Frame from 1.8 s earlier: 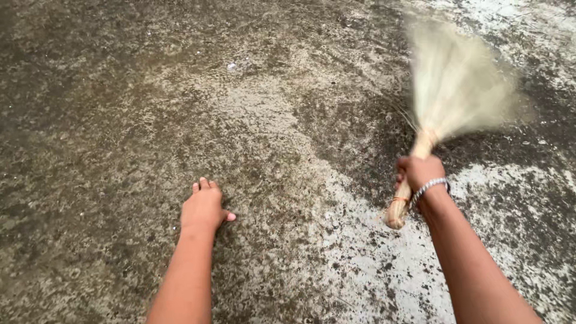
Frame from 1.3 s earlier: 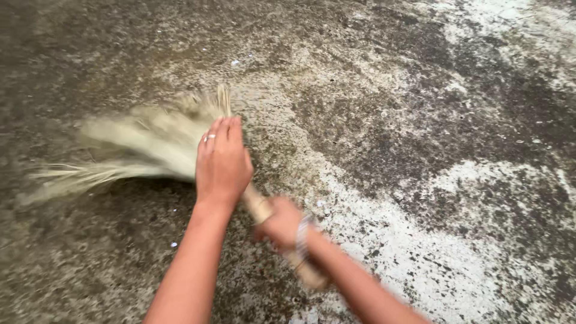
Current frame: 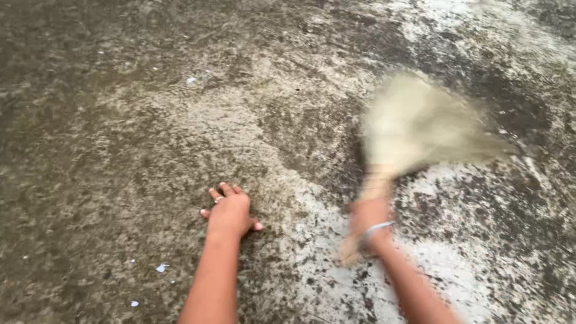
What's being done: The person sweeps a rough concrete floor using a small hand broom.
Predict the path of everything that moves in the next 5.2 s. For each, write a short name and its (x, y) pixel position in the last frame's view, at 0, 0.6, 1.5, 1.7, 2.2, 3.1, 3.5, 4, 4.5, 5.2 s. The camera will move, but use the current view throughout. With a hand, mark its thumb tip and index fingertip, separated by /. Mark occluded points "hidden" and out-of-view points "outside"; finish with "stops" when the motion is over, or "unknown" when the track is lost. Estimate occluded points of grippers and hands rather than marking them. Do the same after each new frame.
straw hand broom: (389, 155) (393, 96) (361, 95) (227, 137) (383, 55) (333, 108) (382, 75) (202, 185) (388, 155) (345, 174)
left hand: (261, 229)/(233, 185) (257, 229)/(226, 184) (259, 231)/(242, 173) (258, 231)/(244, 175) (258, 231)/(242, 171) (256, 234)/(239, 178) (251, 212)/(238, 198) (187, 209)/(206, 221) (220, 213)/(225, 214) (331, 214)/(321, 196)
right hand: (355, 208)/(359, 208) (365, 127)/(370, 124) (337, 127)/(351, 127) (253, 185)/(242, 178) (360, 84)/(362, 74) (324, 162)/(326, 161) (391, 144)/(396, 120) (236, 260)/(232, 235) (363, 210)/(359, 213) (325, 190)/(308, 182)

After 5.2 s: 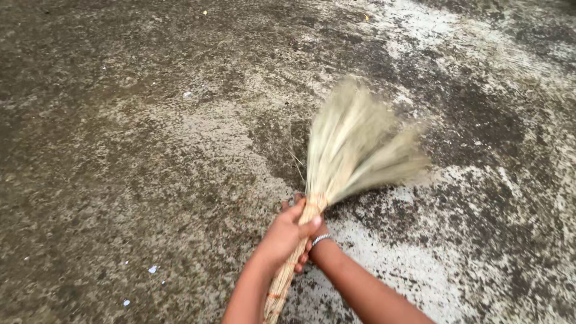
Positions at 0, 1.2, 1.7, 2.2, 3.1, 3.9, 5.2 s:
straw hand broom: (328, 183) (64, 232) (203, 181) (258, 160) (241, 177) (322, 157) (216, 136)
left hand: (314, 221)/(306, 204) (97, 253)/(105, 250) (204, 222)/(201, 212) (254, 206)/(246, 183) (223, 223)/(219, 198) (294, 209)/(292, 212) (228, 209)/(234, 205)
right hand: (313, 199)/(297, 191) (260, 252)/(273, 190) (264, 251)/(276, 189) (240, 268)/(227, 237) (230, 289)/(216, 216) (284, 209)/(280, 222) (231, 219)/(231, 221)

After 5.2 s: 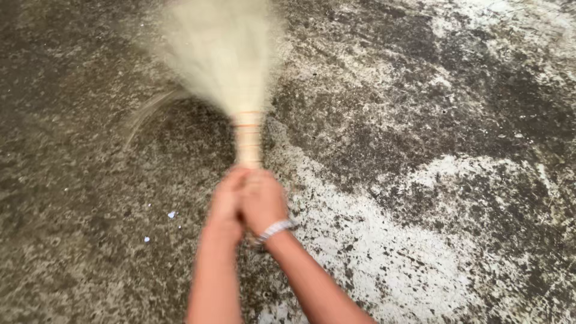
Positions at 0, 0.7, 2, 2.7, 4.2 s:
straw hand broom: (241, 101) (246, 99) (251, 128) (200, 129) (186, 128)
left hand: (246, 172)/(252, 170) (263, 172)/(265, 163) (262, 183)/(262, 172) (223, 175)/(237, 173) (235, 158)/(235, 158)
right hand: (248, 183)/(248, 185) (256, 181)/(258, 183) (258, 188)/(263, 195) (223, 190)/(232, 195) (234, 178)/(233, 182)

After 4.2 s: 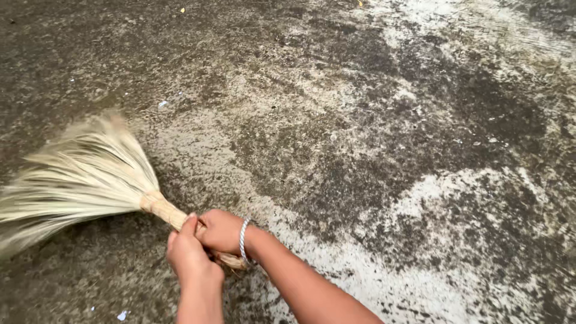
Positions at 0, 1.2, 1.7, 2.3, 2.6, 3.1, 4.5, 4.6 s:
straw hand broom: (129, 192) (246, 200) (244, 171) (160, 173) (247, 187) (243, 120) (174, 160) (267, 142)
left hand: (194, 215)/(195, 213) (213, 279)/(219, 272) (220, 266)/(224, 256) (183, 257)/(188, 252) (228, 261)/(232, 256) (248, 201)/(250, 197) (222, 222)/(229, 220) (266, 218)/(272, 217)
right hand: (196, 238)/(198, 241) (216, 296)/(218, 279) (196, 274)/(191, 274) (181, 271)/(177, 270) (214, 269)/(209, 268) (233, 201)/(238, 202) (217, 239)/(216, 233) (255, 226)/(257, 223)

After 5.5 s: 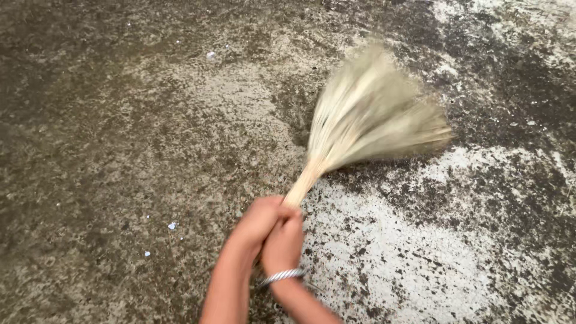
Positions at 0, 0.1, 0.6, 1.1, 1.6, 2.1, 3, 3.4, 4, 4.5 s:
straw hand broom: (330, 148) (285, 158) (293, 113) (165, 147) (277, 151) (304, 114) (304, 158) (93, 179) (249, 132) (299, 96)
left hand: (289, 209)/(290, 208) (256, 228)/(259, 227) (282, 201)/(278, 191) (209, 190)/(211, 192) (267, 216)/(267, 213) (295, 189)/(295, 186) (285, 220)/(278, 219) (152, 222)/(156, 225) (253, 181)/(257, 190) (291, 147)/(285, 158)
right hand: (273, 210)/(266, 211) (245, 228)/(236, 229) (268, 199)/(255, 200) (200, 205)/(202, 208) (246, 219)/(245, 219) (290, 196)/(275, 195) (272, 231)/(261, 222) (152, 230)/(154, 240) (250, 217)/(252, 178) (241, 209)/(243, 165)

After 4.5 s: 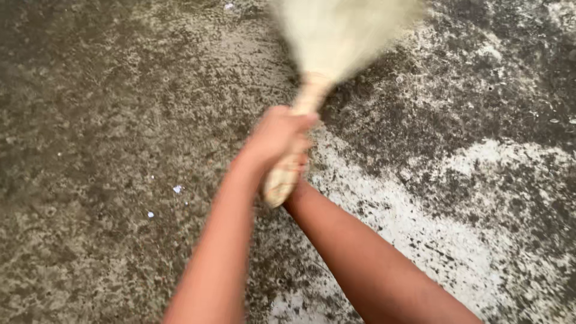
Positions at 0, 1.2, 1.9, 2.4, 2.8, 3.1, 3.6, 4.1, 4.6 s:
straw hand broom: (324, 67) (289, 100) (334, 113) (353, 86) (196, 116) (361, 84) (184, 108) (303, 109) (402, 105)
left hand: (309, 123)/(301, 135) (289, 160)/(291, 161) (302, 169)/(304, 162) (322, 157)/(324, 149) (236, 161)/(238, 156) (320, 152)/(319, 143) (234, 149)/(236, 145) (290, 167)/(291, 163) (349, 160)/(340, 152)
right hand: (248, 183)/(254, 138) (266, 162)/(272, 167) (291, 170)/(297, 173) (323, 156)/(304, 155) (234, 170)/(228, 160) (338, 153)/(323, 137) (230, 165)/(224, 146) (285, 166)/(268, 170) (331, 157)/(310, 151)

